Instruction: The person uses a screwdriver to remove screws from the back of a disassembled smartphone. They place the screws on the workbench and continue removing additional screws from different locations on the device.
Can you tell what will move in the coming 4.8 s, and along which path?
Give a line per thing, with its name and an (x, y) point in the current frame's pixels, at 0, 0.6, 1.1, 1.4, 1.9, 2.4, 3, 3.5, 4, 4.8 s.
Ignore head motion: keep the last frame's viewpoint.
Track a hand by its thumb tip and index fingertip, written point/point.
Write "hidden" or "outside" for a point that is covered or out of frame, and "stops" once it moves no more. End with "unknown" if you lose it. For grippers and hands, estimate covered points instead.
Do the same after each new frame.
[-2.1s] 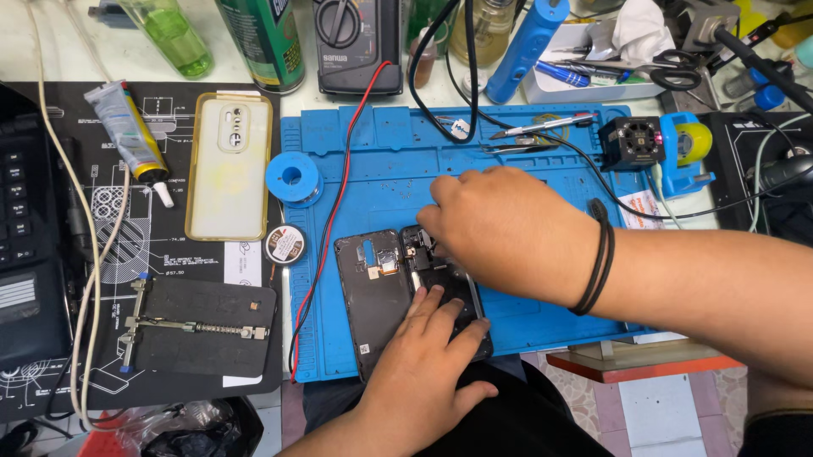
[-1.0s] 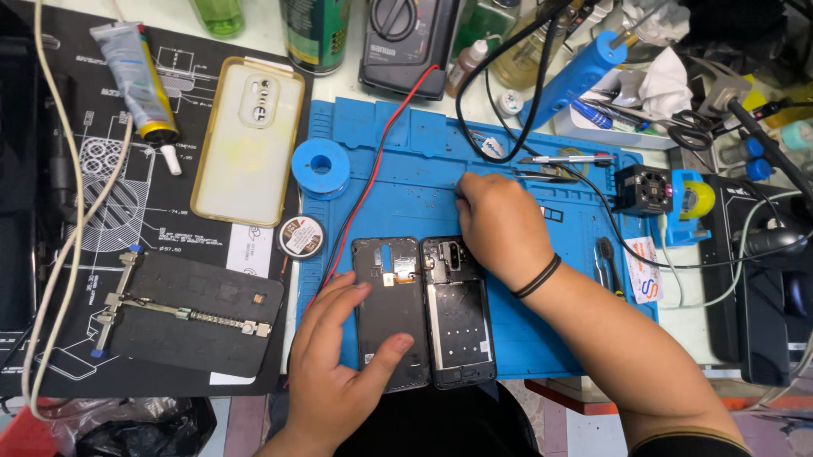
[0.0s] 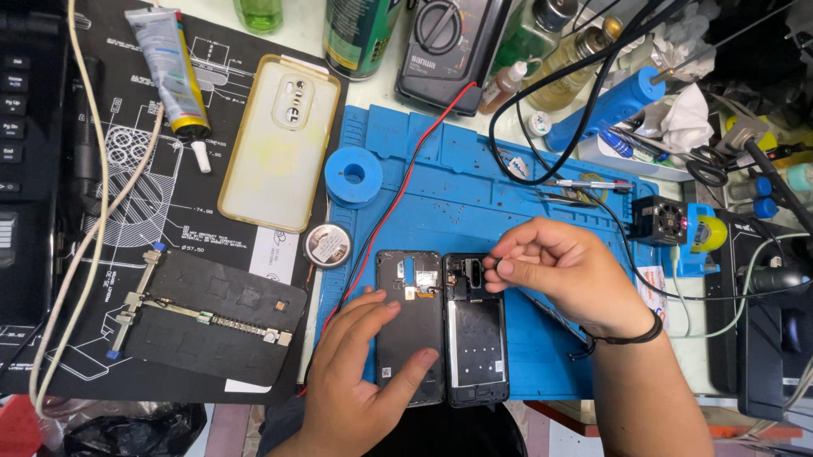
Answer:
left hand: (428, 357)/(392, 309) (426, 349)/(393, 304) (423, 346)/(392, 300) (418, 346)/(386, 300) (418, 342)/(387, 298) (420, 343)/(387, 297) (417, 344)/(384, 300) (415, 343)/(383, 298) (416, 343)/(386, 299) (406, 336)/(377, 297)
right hand: (507, 264)/(497, 251) (474, 257)/(462, 244) (475, 257)/(464, 245) (461, 252)/(455, 244) (455, 276)/(450, 270) (456, 274)/(448, 271) (455, 272)/(455, 253) (453, 272)/(455, 248) (458, 270)/(453, 265) (441, 270)/(443, 264)

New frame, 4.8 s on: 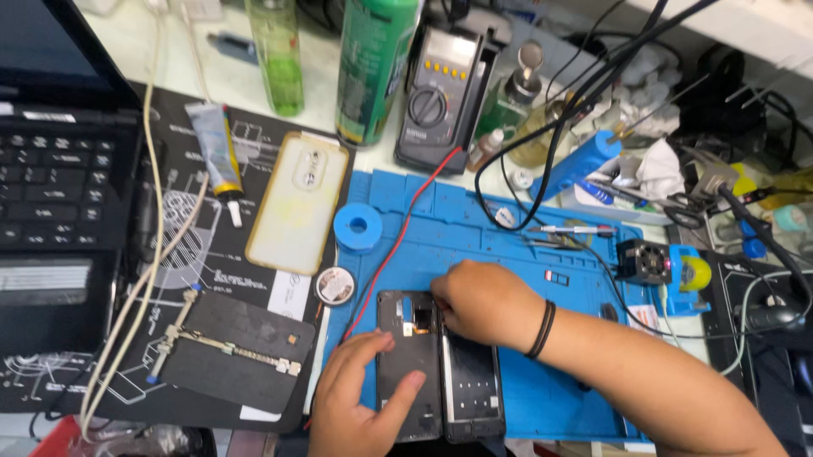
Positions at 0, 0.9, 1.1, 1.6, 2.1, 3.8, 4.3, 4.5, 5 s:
silver precision screwdriver: (551, 357) (551, 357) (551, 357) (551, 357) (551, 357) hidden hidden (550, 356) (569, 380)
left hand: (414, 378)/(387, 340) (393, 355)/(359, 319) (393, 354)/(357, 315) (386, 340)/(355, 303) unknown
right hand: (448, 315)/(449, 308) (441, 330)/(442, 323) (433, 341)/(438, 333) (410, 340)/(426, 330) (400, 343)/(421, 328) (439, 292)/(425, 278) (503, 335)/(501, 310) (544, 369)/(547, 344) (547, 393)/(557, 376)

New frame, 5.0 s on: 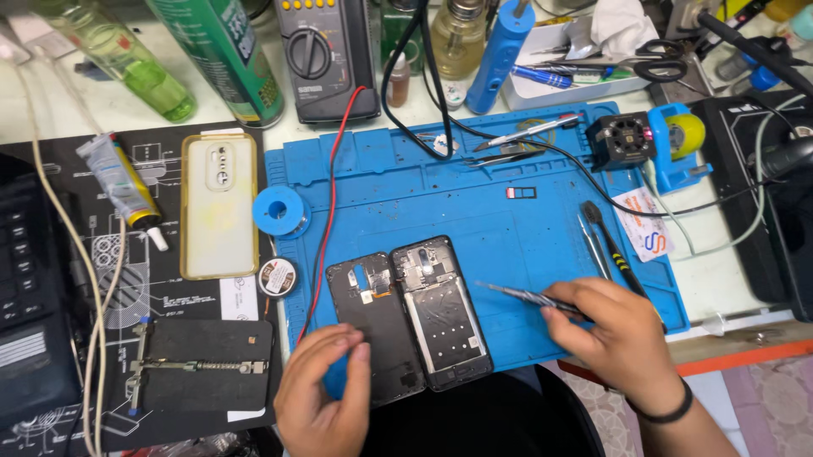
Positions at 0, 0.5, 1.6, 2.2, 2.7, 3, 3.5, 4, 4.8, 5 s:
silver precision screwdriver: (539, 300) (511, 367) (510, 368) (510, 374) (522, 370) (535, 346) (497, 224) (464, 202) (463, 196) (455, 196)
left hand: (369, 347)/(349, 335) (433, 373)/(401, 333) (428, 374)/(394, 344) (421, 377)/(382, 356) (393, 390)/(374, 378) (387, 436)/(383, 435) outside/(328, 440) outside/(331, 449) (388, 344)/(372, 331) (386, 349)/(371, 336)
right hand: (545, 312)/(551, 293) (522, 376)/(527, 354) (529, 375)/(524, 359) (530, 389)/(527, 360) (542, 376)/(535, 360) (542, 349)/(538, 333) (510, 232)/(509, 213) (469, 208)/(471, 193) (470, 202)/(472, 186) (465, 200)/(465, 185)

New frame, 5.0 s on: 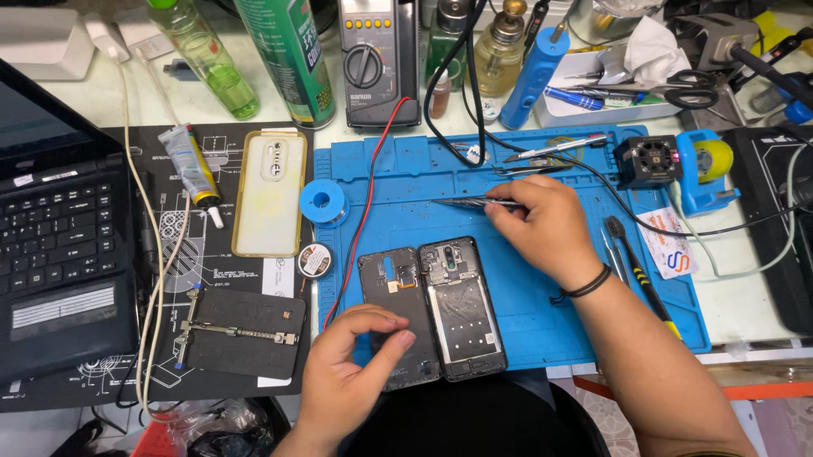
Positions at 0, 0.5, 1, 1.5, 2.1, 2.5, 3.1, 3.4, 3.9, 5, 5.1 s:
silver precision screwdriver: (483, 203) (505, 246) (531, 290) (549, 309) (529, 360) (526, 362) (522, 344) (480, 254) hidden hidden hidden
left hand: (407, 339)/(394, 325) (430, 274)/(390, 228) (449, 301)/(435, 242) (458, 319)/(446, 251) (460, 377)/(440, 288) (459, 376)/(434, 282) (453, 374)/(407, 281) (396, 318)/(388, 309) (408, 321)/(391, 316) stops
right hand: (492, 209)/(493, 195) (520, 258)/(519, 239) (542, 303)/(541, 284) (565, 324)/(564, 305) (543, 368)/(539, 349) (545, 366)/(542, 348) (540, 347)/(535, 329) (502, 263)/(497, 249) (454, 262)/(456, 248) (430, 264)/(444, 239) (432, 266)/(444, 240)

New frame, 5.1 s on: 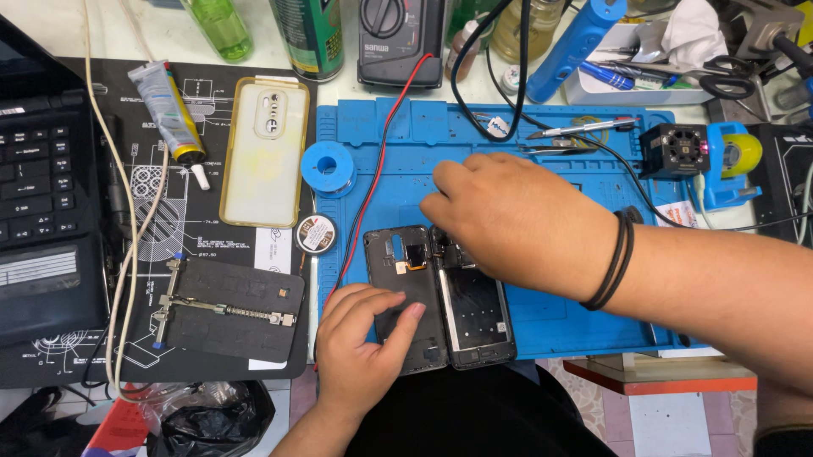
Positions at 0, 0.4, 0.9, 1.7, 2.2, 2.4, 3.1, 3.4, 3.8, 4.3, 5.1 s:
silver precision screwdriver: hidden hidden (526, 276) (521, 327) (526, 293) (495, 261) hidden hidden hidden hidden (481, 161)
left hand: (416, 308)/(398, 300) (416, 309)/(398, 301) (412, 314)/(393, 298) (442, 353)/(398, 277) (429, 345)/(359, 269) (427, 334)/(355, 258) (435, 337)/(369, 263) (434, 335)/(371, 264) (434, 328)/(375, 263) (432, 323)/(380, 265) (429, 324)/(380, 267)
right hand: (447, 247)/(461, 220) (462, 241)/(482, 224) (531, 286)/(542, 267) (529, 341)/(531, 322) (529, 312)/(537, 293) (502, 274)/(512, 260) (472, 270)/(476, 255) (462, 263)/(459, 242) (465, 270)/(476, 248) (463, 270)/(480, 249) (479, 173)/(490, 157)

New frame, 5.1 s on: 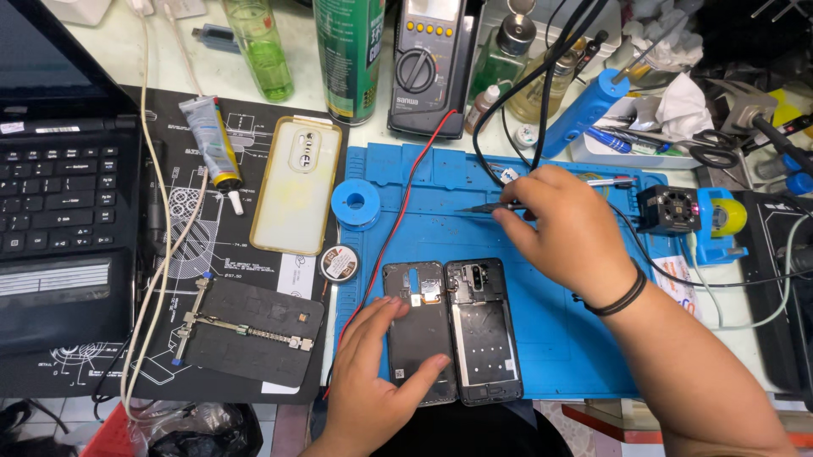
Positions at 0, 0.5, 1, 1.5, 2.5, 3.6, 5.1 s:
silver precision screwdriver: (498, 208) (506, 227) (512, 330) (519, 352) (536, 376) hidden hidden
left hand: (439, 361)/(395, 301) (421, 346)/(392, 308) (438, 342)/(387, 281) (443, 364)/(400, 296) (413, 349)/(395, 324) (462, 423)/(467, 376) (467, 406)/(469, 361)
right hand: (496, 218)/(507, 205) (512, 238)/(522, 224) (529, 342)/(531, 325) (533, 360)/(536, 345) (558, 398)/(565, 377) (529, 450)/(502, 426) (515, 425)/(522, 420)

